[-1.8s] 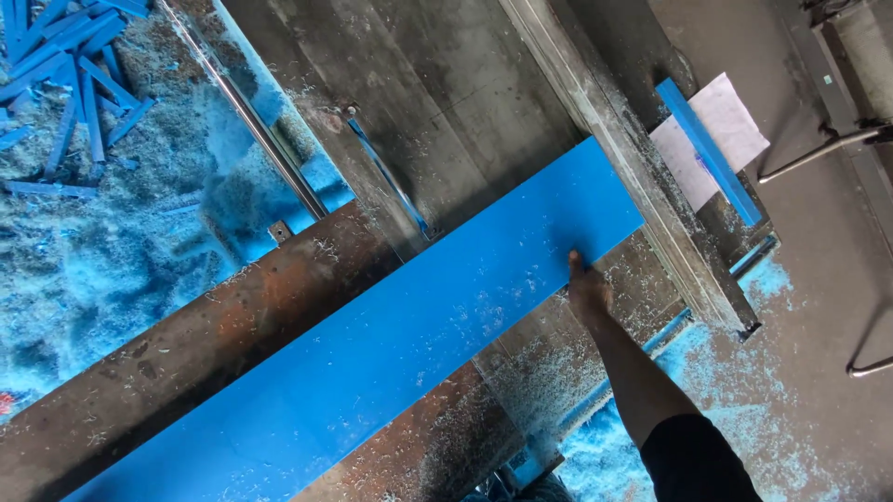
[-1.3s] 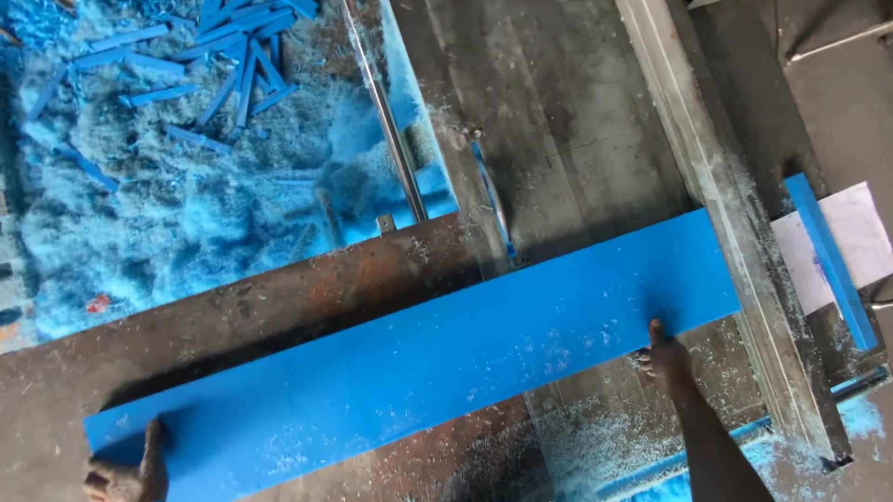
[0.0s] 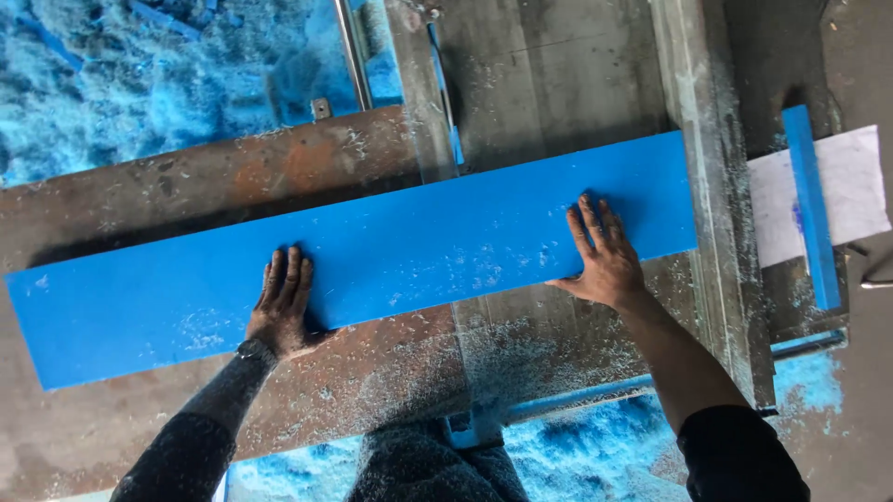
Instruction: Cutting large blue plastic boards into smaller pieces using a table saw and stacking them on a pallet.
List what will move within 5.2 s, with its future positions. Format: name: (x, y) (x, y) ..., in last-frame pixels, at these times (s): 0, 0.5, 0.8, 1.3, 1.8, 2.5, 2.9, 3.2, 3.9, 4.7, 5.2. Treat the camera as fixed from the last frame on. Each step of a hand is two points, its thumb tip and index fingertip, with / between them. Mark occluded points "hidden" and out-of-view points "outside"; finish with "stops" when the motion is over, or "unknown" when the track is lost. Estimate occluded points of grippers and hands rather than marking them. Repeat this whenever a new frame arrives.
blue plastic board: (360, 258) (361, 258) (363, 256) (369, 258) (359, 257) (358, 256) (359, 256) (362, 254) (376, 250) (361, 249) (273, 269)

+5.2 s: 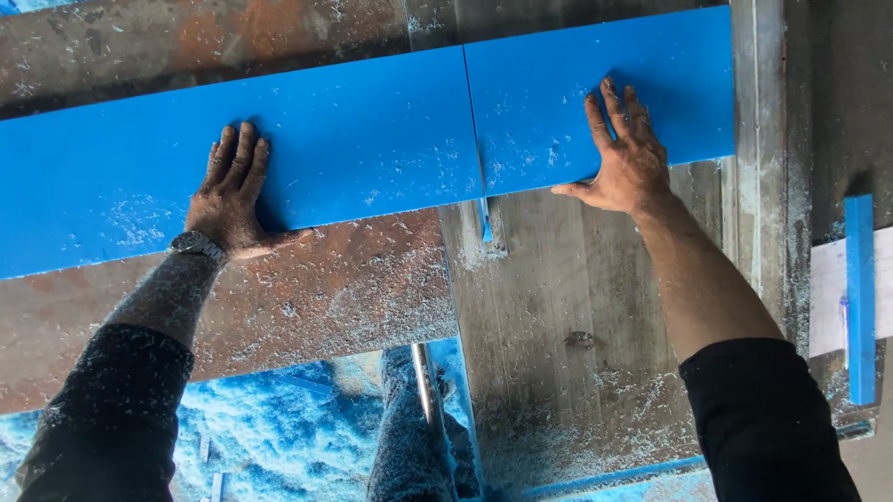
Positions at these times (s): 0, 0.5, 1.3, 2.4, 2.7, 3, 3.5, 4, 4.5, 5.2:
blue plastic board: (223, 156) (207, 170) (170, 219) (166, 215) (216, 214) (260, 203) (305, 232) (443, 173) (449, 167) (465, 145)
short blue plastic block: (600, 100) (591, 44) hidden hidden hidden hidden hidden hidden hidden hidden
left hand: (302, 229)/(265, 141) (278, 246)/(236, 157) (273, 278)/(238, 196) (345, 263)/(350, 190) (181, 234)/(130, 220) (27, 263)/outside (102, 276)/(74, 283) (239, 225)/(194, 226) (234, 216)/(203, 218) (253, 187)/(216, 189)
right hand: (558, 188)/(588, 99) (577, 125)/(582, 39) (494, 262)/(523, 216) (444, 257)/(463, 232) (457, 256)/(472, 248) (487, 237)/(495, 231) (565, 245)/(562, 260) (687, 179)/(692, 193) (686, 164)/(690, 204) (711, 161)/(706, 184)

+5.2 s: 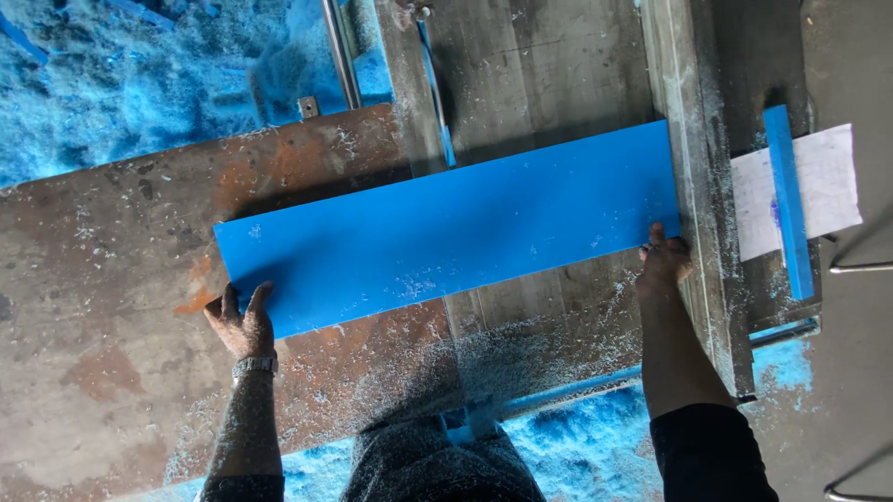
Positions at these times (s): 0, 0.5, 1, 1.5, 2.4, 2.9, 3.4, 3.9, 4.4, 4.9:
left hand: (274, 283)/(241, 285) (275, 278)/(232, 279) (367, 322)/(331, 264) (352, 317)/(323, 259) (352, 315)/(321, 257) (356, 314)/(324, 257) (352, 313)/(323, 255) (351, 311)/(322, 256) (352, 311)/(322, 254) (343, 310)/(321, 253)
right hand: (663, 223)/(661, 240) (648, 226)/(661, 240) (555, 283)/(582, 214) (563, 265)/(583, 206) (567, 261)/(591, 203) (566, 259)/(590, 201) stops

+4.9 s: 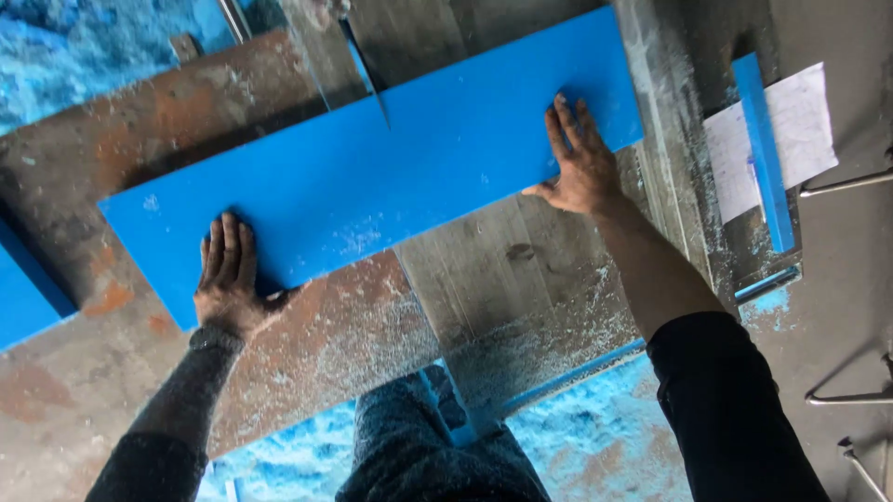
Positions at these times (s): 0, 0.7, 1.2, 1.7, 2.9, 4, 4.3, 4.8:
blue plastic board: (388, 165) (393, 164) (396, 158) (241, 158) (251, 332) (475, 291) (535, 246) (555, 222)
short blue plastic block: hidden hidden hidden (484, 72) (132, 460) stops
left hand: (290, 283)/(246, 223) (301, 281)/(247, 221) (298, 277)/(243, 218) (273, 238)/(210, 168) (257, 446)/(251, 417) (406, 327)/(350, 314) (467, 301)/(419, 273) (489, 315)/(444, 277)
right hand: (529, 184)/(546, 115) (530, 181)/(547, 112) (527, 177)/(547, 107) (511, 135)/(538, 49) (436, 352)/(437, 320) (572, 280)/(596, 286) (641, 227)/(644, 246) (643, 227)/(622, 250)

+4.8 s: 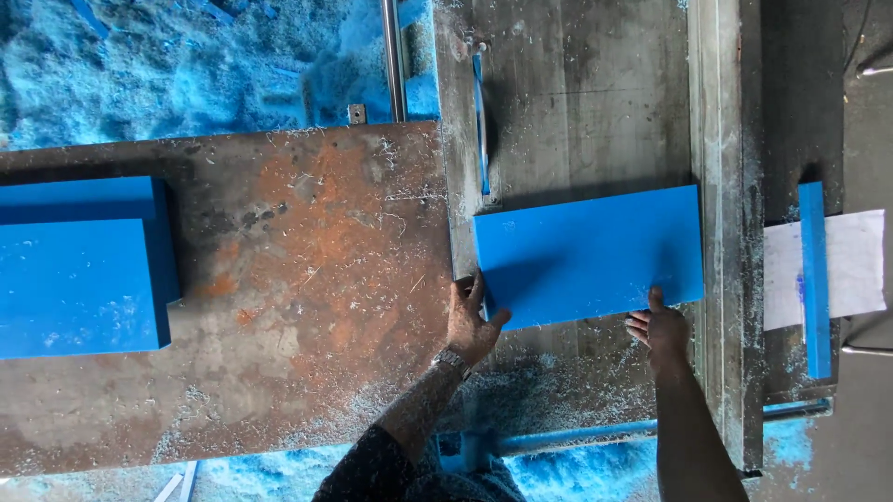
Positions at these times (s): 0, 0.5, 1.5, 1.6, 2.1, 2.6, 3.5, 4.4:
blue plastic board: (590, 257) (594, 246) (607, 245) (609, 245) (613, 241) (604, 237) (594, 210) (594, 178)
left hand: (511, 313)/(479, 270) (506, 297)/(479, 253) (503, 294)/(472, 249) (502, 294)/(472, 250) (501, 295)/(472, 247) (506, 299)/(476, 250) (384, 325)/(359, 290) (383, 324)/(359, 290)
right hand: (671, 291)/(646, 310) (660, 286)/(647, 303) (541, 315)/(575, 262) (552, 289)/(581, 240) (550, 288)/(582, 234) (560, 307)/(584, 236) (561, 277)/(583, 213) (559, 249)/(584, 183)

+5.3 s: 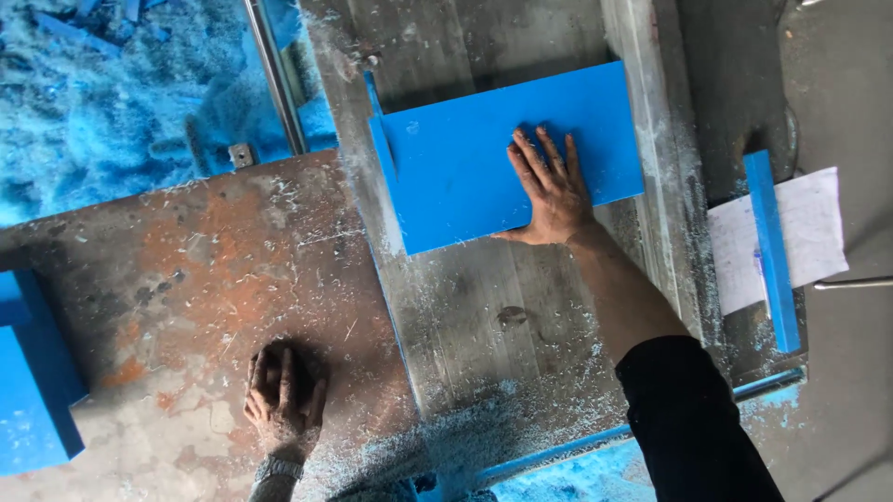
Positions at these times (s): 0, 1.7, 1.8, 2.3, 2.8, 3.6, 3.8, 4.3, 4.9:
blue plastic board: (509, 156) outside outside outside stops
short blue plastic block: (28, 404) (28, 404) (28, 404) (28, 404) (28, 404) (28, 404) (28, 404) outside outside
left hand: (323, 382)/(288, 351) (330, 387)/(290, 357) (331, 387)/(290, 358) (326, 374)/(286, 343) (313, 325)/(286, 297) outside outside outside outside
right hand: (490, 234)/(509, 150) (472, 90)/outside (476, 50)/outside (565, 345)/(586, 316) unknown

